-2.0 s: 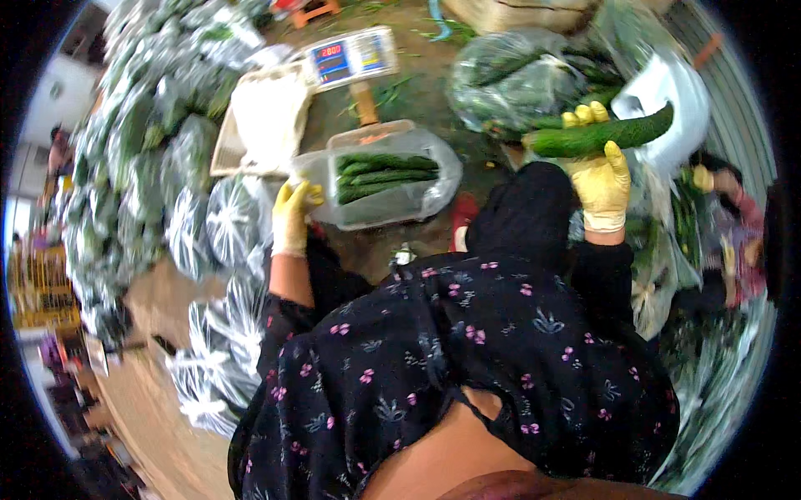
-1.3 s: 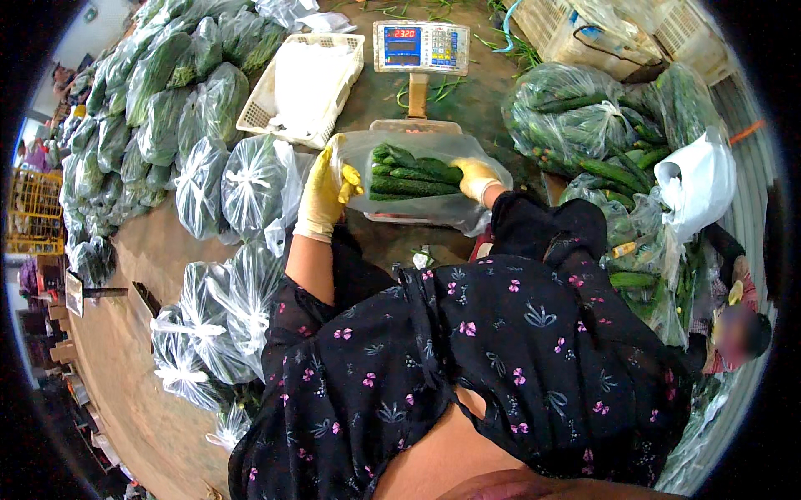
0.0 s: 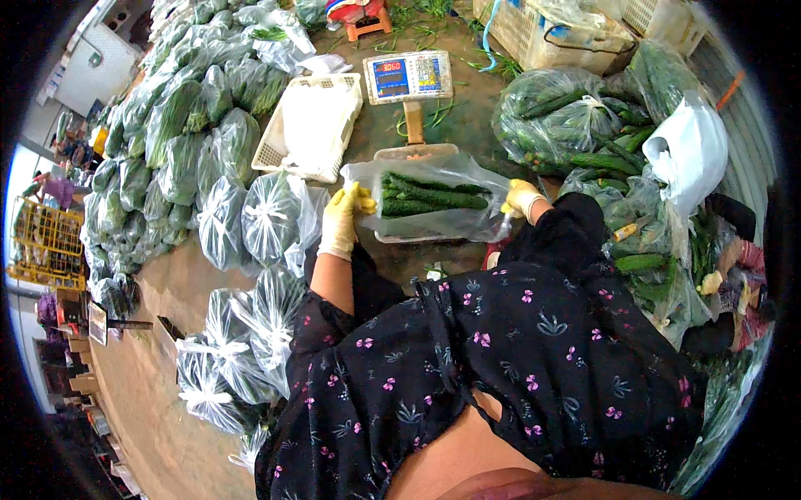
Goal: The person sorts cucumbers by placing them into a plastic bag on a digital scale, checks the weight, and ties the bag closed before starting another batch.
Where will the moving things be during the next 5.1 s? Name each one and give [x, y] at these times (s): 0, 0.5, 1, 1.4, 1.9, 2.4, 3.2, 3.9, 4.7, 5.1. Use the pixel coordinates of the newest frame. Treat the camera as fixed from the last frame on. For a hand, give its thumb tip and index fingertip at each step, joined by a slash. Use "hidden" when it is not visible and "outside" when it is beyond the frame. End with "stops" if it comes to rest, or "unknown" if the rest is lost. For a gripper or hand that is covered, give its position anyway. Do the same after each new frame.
clear plastic bag: [428, 197] [395, 201] [292, 400] [281, 423] [319, 359] [348, 352] [300, 396] [323, 322] [306, 356] [306, 371]
green cucumber: [434, 185] [353, 230] hidden hidden hidden hidden hidden hidden hidden hidden
left hand: [354, 185]/[364, 191] [213, 146]/[237, 141] [107, 377]/[132, 361] [133, 371]/[141, 406] [219, 344]/[214, 334] [244, 350]/[273, 332] [230, 328]/[219, 321] [287, 389]/[303, 407] [275, 341]/[290, 331] [252, 334]/[240, 328]
right hand: [501, 196]/[502, 178] [539, 48]/outside [509, 129]/[389, 47] [195, 372]/[140, 347] [192, 424]/[175, 388] [201, 428]/[180, 414] [187, 314]/[167, 310] [293, 217]/[286, 215] [295, 350]/[289, 332] [223, 310]/[217, 315]

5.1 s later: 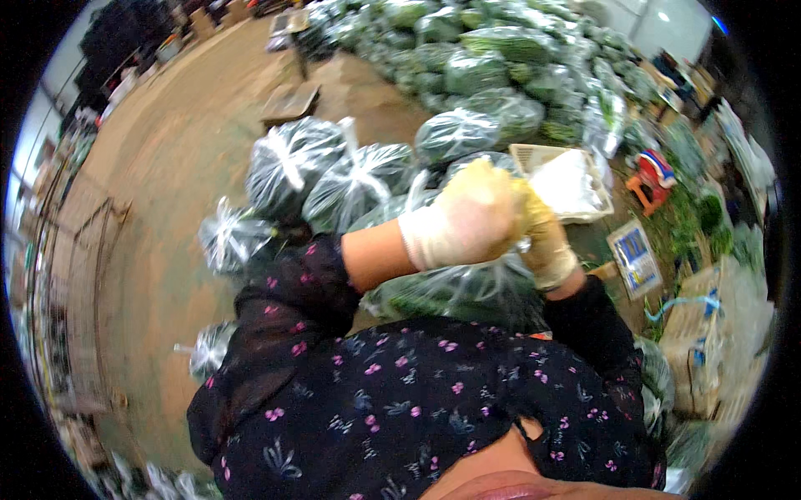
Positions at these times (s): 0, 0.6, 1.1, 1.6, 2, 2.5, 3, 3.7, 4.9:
clear plastic bag: [457, 287] [496, 275] [474, 276] [498, 290] [451, 197] [446, 162] [518, 226] stops
left hand: [494, 229]/[502, 218] [460, 288]/[433, 290] [430, 264]/[428, 250] [492, 288]/[486, 279] [415, 179]/[410, 174] [379, 187]/[362, 152] [376, 163]/[372, 148] [479, 200]/[475, 183] [647, 187]/[654, 187]
right hand: [513, 197]/[504, 189] [568, 211]/[559, 202] [556, 221]/[540, 211] [582, 271]/[569, 254] [661, 268]/[651, 247] [631, 278]/[623, 265] [617, 333]/[614, 325] [567, 448]/[565, 444] [623, 306]/[626, 294]

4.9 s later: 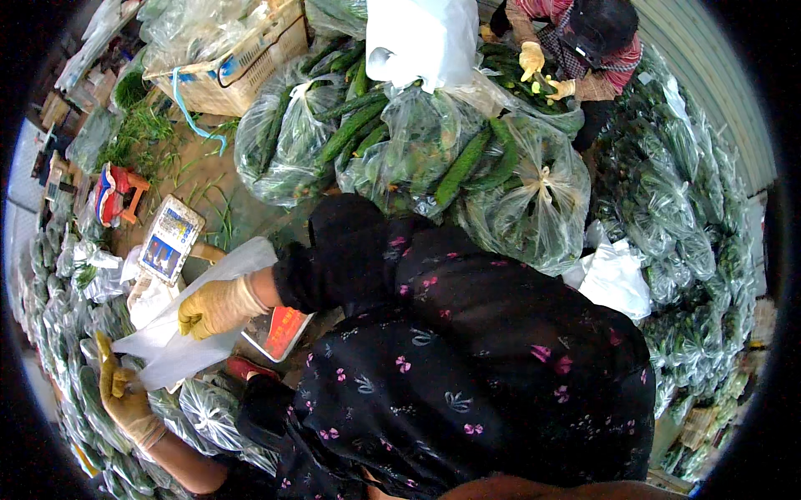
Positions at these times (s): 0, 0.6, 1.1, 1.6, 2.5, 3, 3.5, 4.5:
clear plastic bag: [194, 327] [219, 330] [204, 340] [250, 307] [269, 298] [269, 306] [246, 322] [260, 299]
curved green cucumber: [506, 157] [506, 157] [506, 157] [506, 157] [507, 146] [500, 95] [237, 300] [242, 297]
left hand: [105, 365]/[98, 338] [163, 358]/[165, 341] [128, 361]/[121, 339] [200, 353]/[200, 345] [201, 350]/[211, 331] [218, 346]/[222, 327] [217, 355]/[208, 333] [199, 331]/[203, 314]
right hand: [197, 336]/[187, 330] [249, 257]/[250, 253] [210, 327]/[207, 328] [251, 279]/[252, 273] [497, 162]/[519, 161] [498, 116]/[482, 104] [249, 316]/[239, 315] [381, 108]/[370, 100]

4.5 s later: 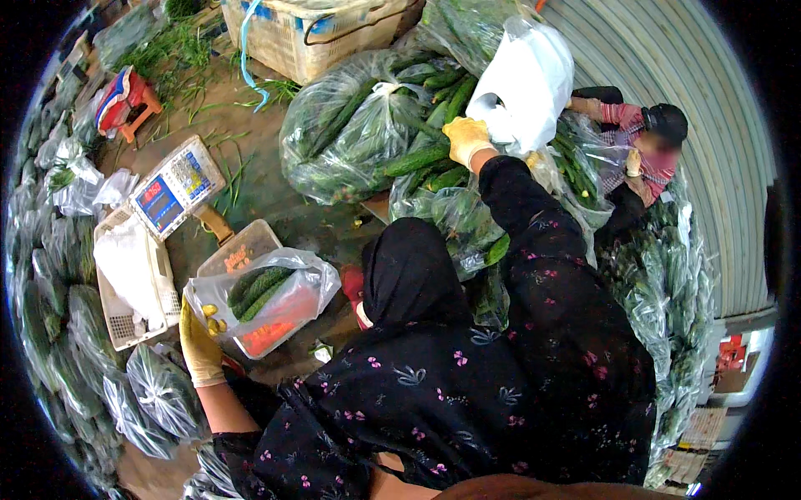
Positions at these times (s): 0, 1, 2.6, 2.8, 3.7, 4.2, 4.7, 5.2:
green cucumber: [458, 105] [421, 90] hidden hidden hidden hidden hidden hidden
green cucumber: hidden hidden [278, 191] [251, 296] hidden hidden hidden hidden
green cucumber: hidden hidden hidden [436, 104] [462, 89] [457, 95] [439, 99] [267, 146]
left hand: [185, 309]/[192, 289] [185, 319]/[188, 296] [192, 309]/[200, 291] [185, 311]/[196, 291] [186, 289]/[197, 271] [183, 295]/[193, 274] [182, 297]/[192, 275] [186, 303]/[194, 282]
right hand: [460, 147]/[451, 133] [406, 111]/[398, 103] [284, 172]/[274, 160] [255, 273]/[243, 263] [458, 105]/[473, 89] [438, 119]/[469, 95] [450, 113]/[443, 115] [327, 177]/[297, 174]

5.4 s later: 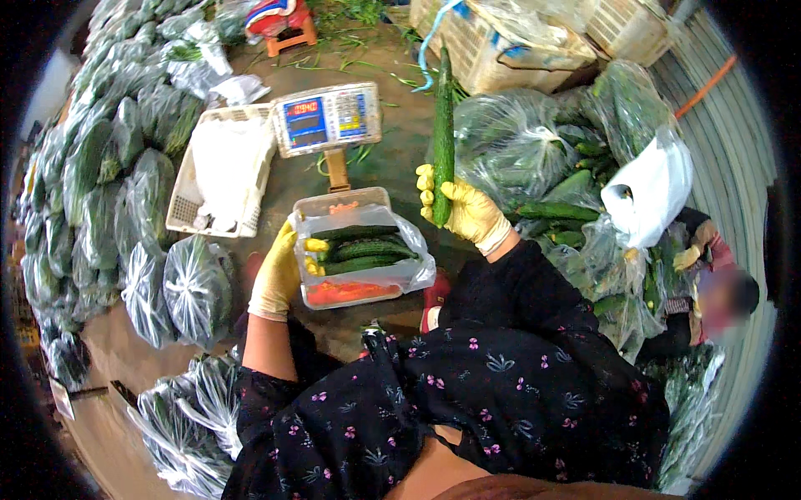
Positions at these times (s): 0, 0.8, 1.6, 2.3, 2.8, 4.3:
clear plastic bag: [363, 250] [344, 257] [328, 249] [359, 242] [359, 239] [349, 265]
green cucumber: [443, 137] [337, 247] [334, 254] [366, 248] [366, 248] hidden
green cucumber: hidden hidden hidden hidden [580, 145] [335, 277]
left hand: [291, 230]/[304, 213] [266, 244]/[276, 231] [250, 238]/[266, 221] [257, 220]/[276, 210] [258, 212]/[276, 203] [278, 245]/[303, 230]
right hand: [450, 184]/[425, 171] [383, 248]/[375, 233] [355, 244]/[348, 240] [569, 167]/[571, 155] [570, 167]/[582, 142] [394, 257]/[362, 237]

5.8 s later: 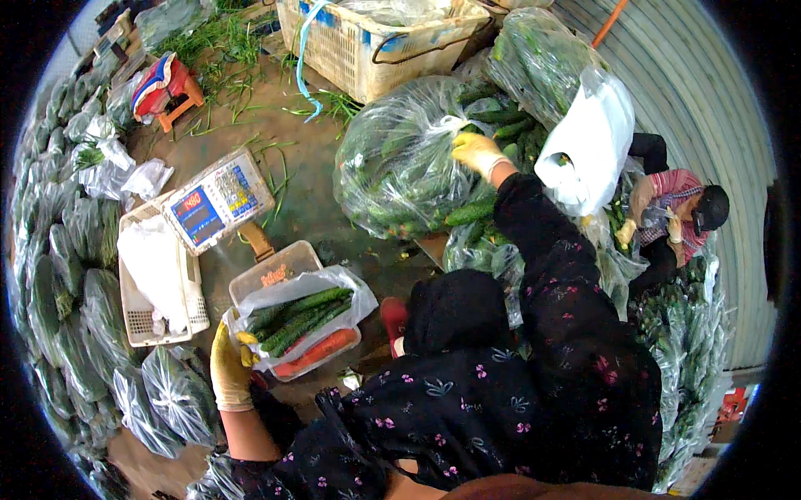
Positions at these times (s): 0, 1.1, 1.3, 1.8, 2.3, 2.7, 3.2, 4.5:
clear plastic bag: [300, 319] [299, 313] [294, 309] [290, 317] [286, 348] [283, 341] [302, 330] [298, 337]
long green cucumber: hidden hidden [461, 100] [422, 98] [271, 335] [286, 313] [295, 330] [295, 330]
green cucumber: hidden hidden hidden hidden hidden hidden [499, 137] [427, 201]
left hand: [220, 333]/[235, 316] [219, 321]/[237, 308] [224, 315]/[239, 302] [210, 331]/[225, 312] [201, 360]/[222, 329] [200, 357]/[213, 337] [219, 333]/[234, 319] [214, 339]/[225, 320]
right hand: [446, 154]/[447, 145] [462, 99]/[463, 98] [464, 108]/[466, 104] [460, 91]/[451, 80] [339, 257]/[314, 228] [320, 289]/[322, 270] [469, 157]/[468, 147] [528, 184]/[499, 169]

